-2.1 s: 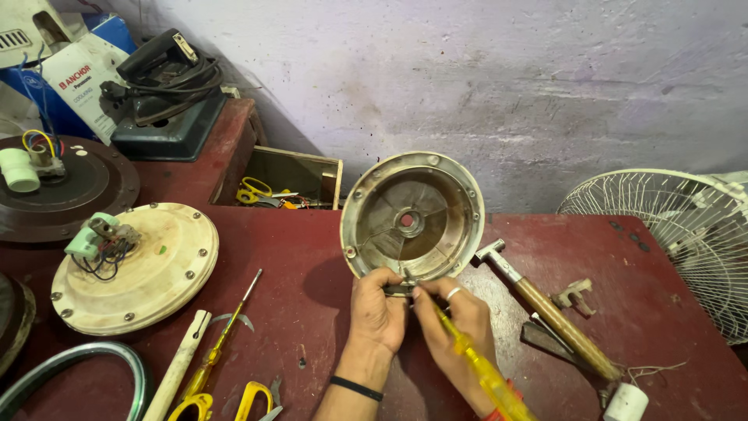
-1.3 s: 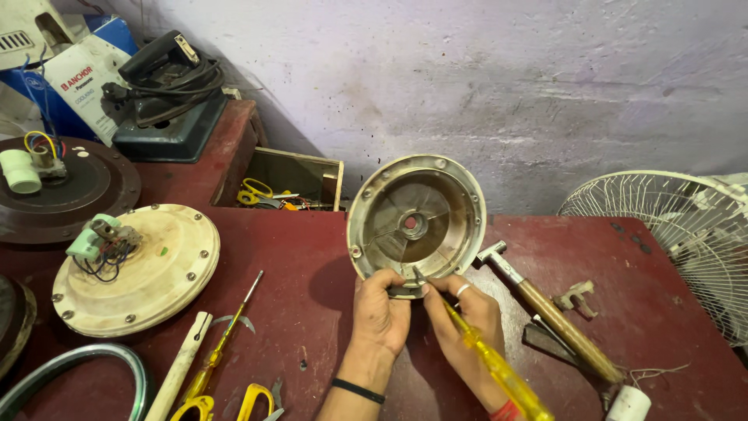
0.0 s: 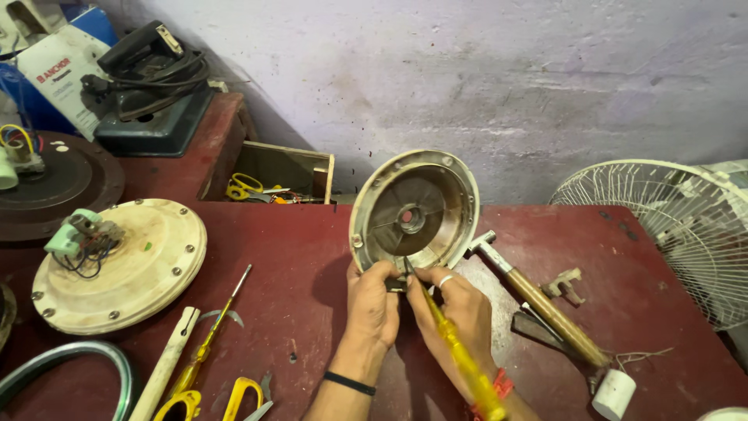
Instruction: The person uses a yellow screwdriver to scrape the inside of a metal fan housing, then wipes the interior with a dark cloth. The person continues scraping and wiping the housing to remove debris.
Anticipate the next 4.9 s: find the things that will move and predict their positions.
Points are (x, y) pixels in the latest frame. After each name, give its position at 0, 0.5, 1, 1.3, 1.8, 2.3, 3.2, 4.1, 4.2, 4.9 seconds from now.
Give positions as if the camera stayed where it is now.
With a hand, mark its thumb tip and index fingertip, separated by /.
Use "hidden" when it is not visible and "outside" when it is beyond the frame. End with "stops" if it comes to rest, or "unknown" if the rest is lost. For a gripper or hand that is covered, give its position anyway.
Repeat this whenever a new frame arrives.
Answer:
round metal fan housing: (414, 218) (409, 217) (409, 219) (409, 219) (410, 219) (415, 219) (421, 235) (419, 241) stops
large yellow screwdriver: (460, 355) (485, 342) (485, 339) (477, 345) (467, 349) (476, 350) (487, 344) (469, 351) (468, 353) (484, 342)
left hand: (395, 266)/(386, 247) (390, 265)/(379, 246) (369, 242)/(379, 230) (367, 243)/(381, 231) (370, 243)/(386, 232) (370, 244)/(385, 229) (359, 239)/(394, 222) stops
right hand: (419, 273)/(423, 270) (421, 275)/(424, 274) (417, 277)/(416, 279) (411, 282)/(411, 281) (408, 281)/(409, 282) (414, 275)/(413, 274) (428, 270)/(432, 264) (405, 285)/(414, 287) (405, 283)/(414, 286) (413, 281)/(420, 283)

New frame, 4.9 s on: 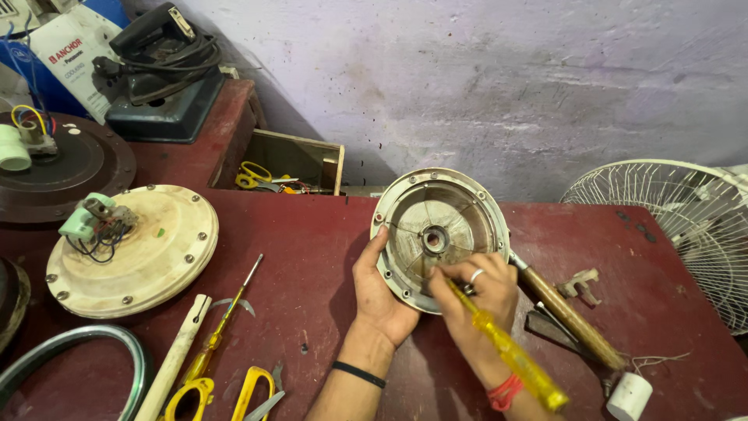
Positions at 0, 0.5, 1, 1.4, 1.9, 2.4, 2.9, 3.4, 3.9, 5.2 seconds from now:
large yellow screwdriver: (500, 341) (499, 347) (500, 351) (512, 340) (516, 341) (514, 341) (511, 342) (506, 347) (506, 340) (523, 338)
right hand: (430, 276)/(437, 278) (430, 277)/(437, 279) (430, 278)/(436, 280) (433, 277)/(438, 281) (434, 275)/(441, 279) (436, 279)/(440, 279) (436, 280)/(443, 282) (437, 281)/(441, 279) (438, 276)/(445, 277) (445, 276)/(453, 275)

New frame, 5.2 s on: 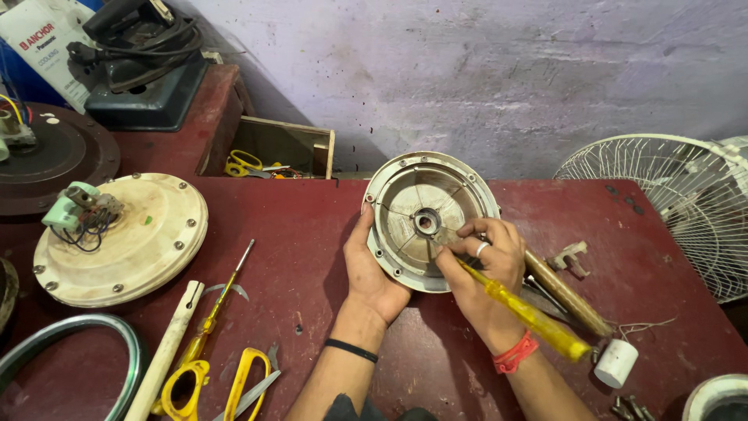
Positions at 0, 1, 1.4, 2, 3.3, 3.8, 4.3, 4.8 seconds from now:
large yellow screwdriver: (515, 305) (505, 305) (484, 317) (485, 313) (489, 310) (496, 306) stops
left hand: (367, 205)/(409, 193) (369, 204)/(409, 191) (371, 206)/(408, 192) (378, 210)/(406, 196) stops
right hand: (437, 249)/(445, 248) (434, 250)/(439, 242) (433, 254)/(438, 250) (422, 252)/(430, 251) stops

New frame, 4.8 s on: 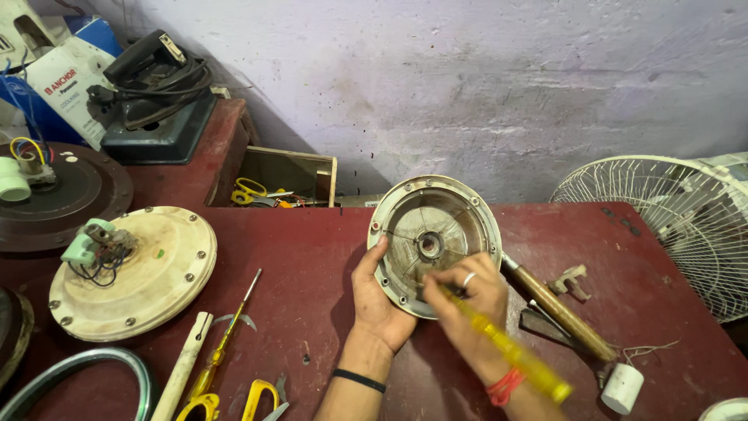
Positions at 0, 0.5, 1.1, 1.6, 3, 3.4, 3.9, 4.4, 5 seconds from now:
large yellow screwdriver: (498, 338) (501, 337) (501, 347) (491, 356) (498, 351) (491, 356) (488, 359) (489, 357) (512, 344)

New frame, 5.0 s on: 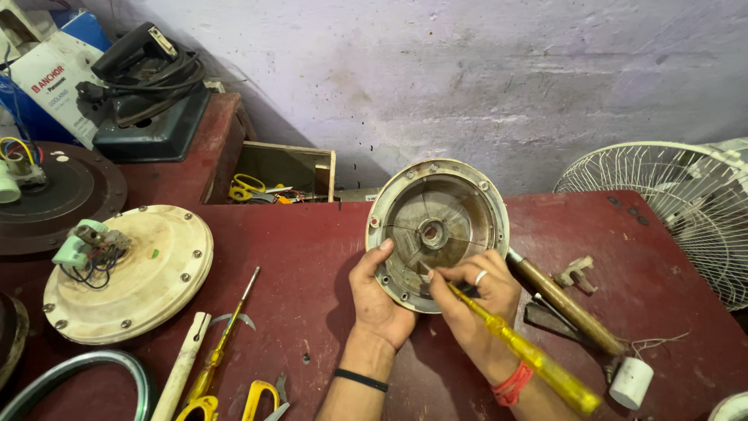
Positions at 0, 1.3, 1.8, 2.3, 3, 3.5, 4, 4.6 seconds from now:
large yellow screwdriver: (514, 341) (507, 353) (502, 353) (505, 350) (485, 354) (477, 359) (485, 359) (484, 356)
left hand: (387, 242)/(409, 227) (387, 244)/(412, 227) (388, 244)/(414, 227) (387, 246)/(409, 227) (386, 247)/(406, 226) (386, 246)/(408, 226) (386, 249)/(405, 228) (387, 260)/(404, 238)

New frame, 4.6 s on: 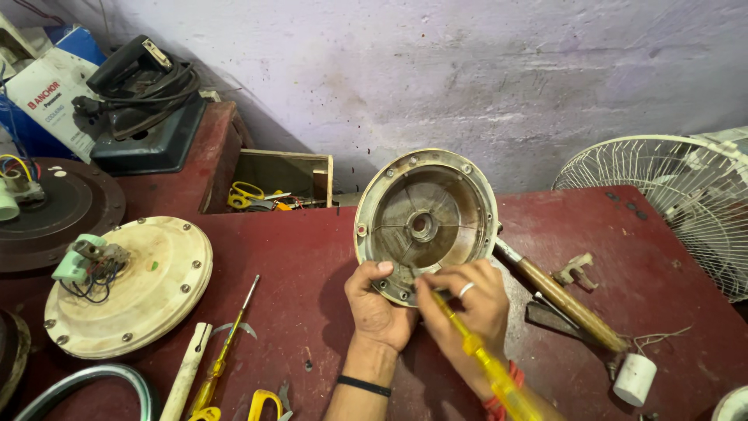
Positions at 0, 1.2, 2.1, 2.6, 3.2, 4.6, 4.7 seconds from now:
large yellow screwdriver: (483, 357) (521, 337) (520, 336) (508, 350) (516, 337) (522, 333) (513, 343)

